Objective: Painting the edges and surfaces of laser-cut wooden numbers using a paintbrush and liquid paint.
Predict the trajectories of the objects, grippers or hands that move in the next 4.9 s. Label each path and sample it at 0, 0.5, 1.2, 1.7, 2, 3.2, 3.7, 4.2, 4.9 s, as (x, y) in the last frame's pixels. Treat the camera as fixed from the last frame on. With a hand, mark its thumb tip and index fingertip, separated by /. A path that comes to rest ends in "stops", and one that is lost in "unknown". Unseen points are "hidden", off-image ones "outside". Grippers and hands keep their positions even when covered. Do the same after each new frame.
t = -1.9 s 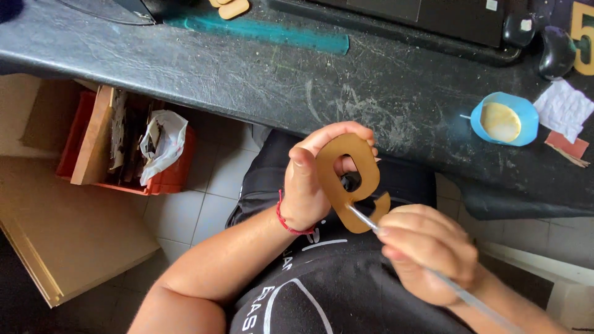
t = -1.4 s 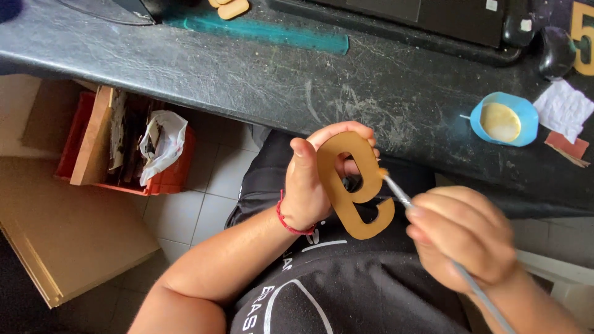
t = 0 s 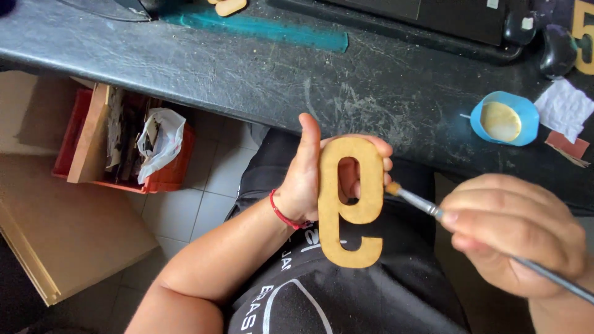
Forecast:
wooden number nine: (351, 204) (353, 212) (357, 212) (358, 211) (356, 207) (355, 192) (305, 176) (308, 170) (416, 144)
thin paintbrush: (497, 249) (476, 279) (494, 255) (486, 257) (484, 279) (377, 194) hidden hidden (487, 207)
left hand: (303, 119)/(387, 152) (303, 125)/(396, 162) (312, 117)/(398, 160) (315, 118)/(408, 164) (313, 115)/(402, 158) (301, 106)/(379, 138) (233, 107)/(318, 123) (215, 120)/(291, 109) (318, 193)/(363, 86)
right hand: (456, 238)/(452, 219) (426, 262)/(430, 245) (433, 218)/(442, 208) (421, 227)/(426, 208) (428, 262)/(428, 243) (380, 205)/(370, 194) unknown

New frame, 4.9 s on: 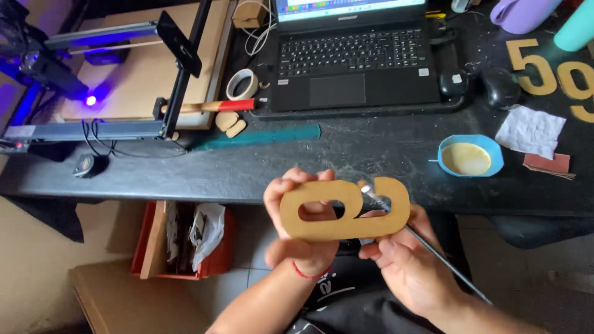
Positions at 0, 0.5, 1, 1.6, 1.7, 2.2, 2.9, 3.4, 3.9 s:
wooden number nine: (345, 212) (353, 212) (367, 219) (445, 224) (528, 201) outside outside stops
wooden number nine: (578, 90) (578, 90) (578, 90) (578, 90) (578, 90) (578, 90) (578, 90) (589, 83) outside
thin paintbrush: (427, 246) (431, 244) (428, 244) (483, 228) outside outside outside outside outside
left hand: (269, 261)/(290, 188) (378, 305)/(337, 268) (383, 293)/(393, 298) (363, 297)/(367, 307) (358, 277)/(356, 287) (359, 257)/(357, 240) (338, 222)/(336, 210) (314, 208)/(317, 203) (320, 209)/(321, 203)
right hand: (383, 247)/(391, 212) (387, 241)/(398, 226) (396, 250)/(385, 228) (493, 256)/(429, 208) (558, 250)/(536, 208) outside outside (577, 109)/outside outside

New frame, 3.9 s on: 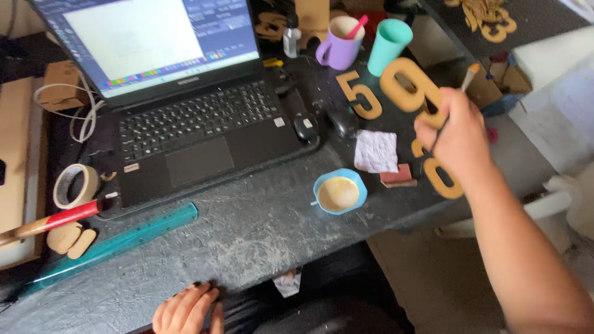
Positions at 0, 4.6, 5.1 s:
wooden number nine: (415, 94) outside outside
left hand: (218, 300)/(217, 293) outside outside

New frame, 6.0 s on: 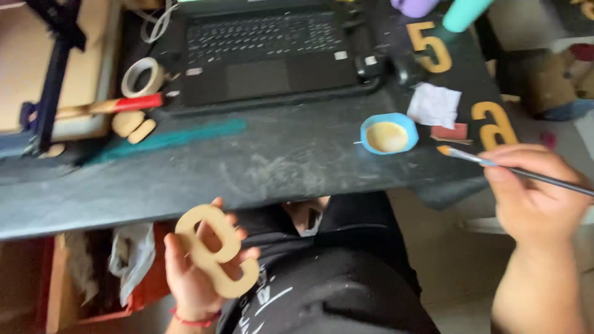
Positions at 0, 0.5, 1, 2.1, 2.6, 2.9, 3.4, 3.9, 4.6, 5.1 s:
wooden number nine: (216, 251) (254, 235) (266, 231) (298, 234) (301, 242) (297, 243) (296, 245) (295, 245) (305, 257) (329, 268)
thin paintbrush: (520, 172) (464, 122) (499, 119) (390, 254) (386, 250) (379, 275) (375, 289) (373, 290) (398, 273) (412, 307)
left hand: (168, 237)/(219, 204) (216, 213)/(258, 192) (223, 206)/(271, 184) (261, 194)/(314, 182) (270, 197)/(325, 195) (267, 195)/(321, 195) (269, 196)/(321, 198) (268, 196)/(320, 200) (279, 205)/(334, 212) (305, 260)/(335, 269)
right hand: (491, 160)/(496, 161) (435, 131)/(435, 129) (466, 119)/(471, 118) (343, 238)/(349, 230) (348, 239)/(353, 233) (351, 268)/(349, 255) (352, 287)/(349, 275) (345, 293)/(342, 274) (369, 269)/(370, 258) (399, 325)/(400, 300)

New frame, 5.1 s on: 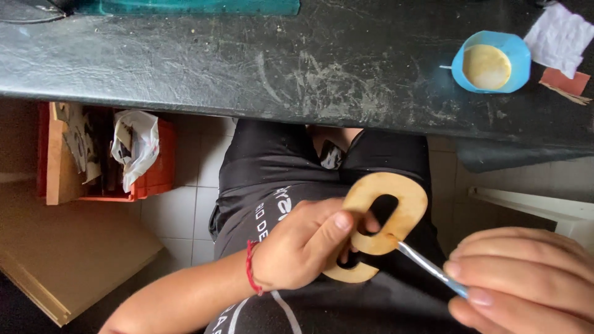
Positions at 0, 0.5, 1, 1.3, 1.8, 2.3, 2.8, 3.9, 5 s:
wooden number nine: (373, 229) (370, 229) (369, 234) (371, 233) (374, 237) (376, 243) (377, 241) (380, 246) (383, 250)
thin paintbrush: (483, 302) (532, 274) (539, 290) (532, 283) (525, 274) (502, 283) (560, 263) (562, 239) (493, 280)
left hand: (347, 215)/(375, 229) (347, 214)/(342, 248) (346, 218)/(340, 251) (349, 215)/(344, 249) (353, 222)/(348, 247) (359, 227)/(350, 252) (361, 225)/(344, 256) (364, 231)/(345, 259) (371, 235)/(347, 252)
right hand: (452, 313)/(472, 291) (465, 244)/(499, 234) (503, 287)/(537, 273) (472, 246)/(502, 244) (457, 245)/(490, 231) (443, 270)/(480, 266) (457, 234)/(494, 235) (466, 232)/(478, 217) (453, 274)/(466, 250)

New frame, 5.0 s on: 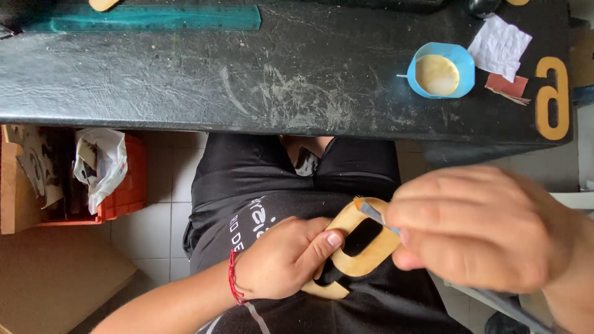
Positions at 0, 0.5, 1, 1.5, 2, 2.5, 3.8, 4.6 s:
wooden number nine: (353, 250) (355, 250) (360, 253) (360, 253) (363, 252) (307, 190) (273, 161) (301, 155)
thin paintbrush: (445, 269) (476, 278) (498, 254) (496, 231) (491, 218) outside (542, 64) (482, 178)
left hand: (340, 236)/(319, 256) (344, 237)/(324, 258) (347, 242)/(326, 258) (348, 240)/(328, 255) (349, 239)/(328, 256) (303, 212)/(305, 215) (232, 169)/(263, 164) (270, 175)/(279, 162)
right hand: (410, 267)/(422, 243) (418, 262)/(424, 244) (406, 240)/(431, 226) (395, 223)/(413, 215) (395, 226)/(408, 212) (530, 44)/(521, 44) (500, 61)/(503, 73) (447, 174)/(457, 161)

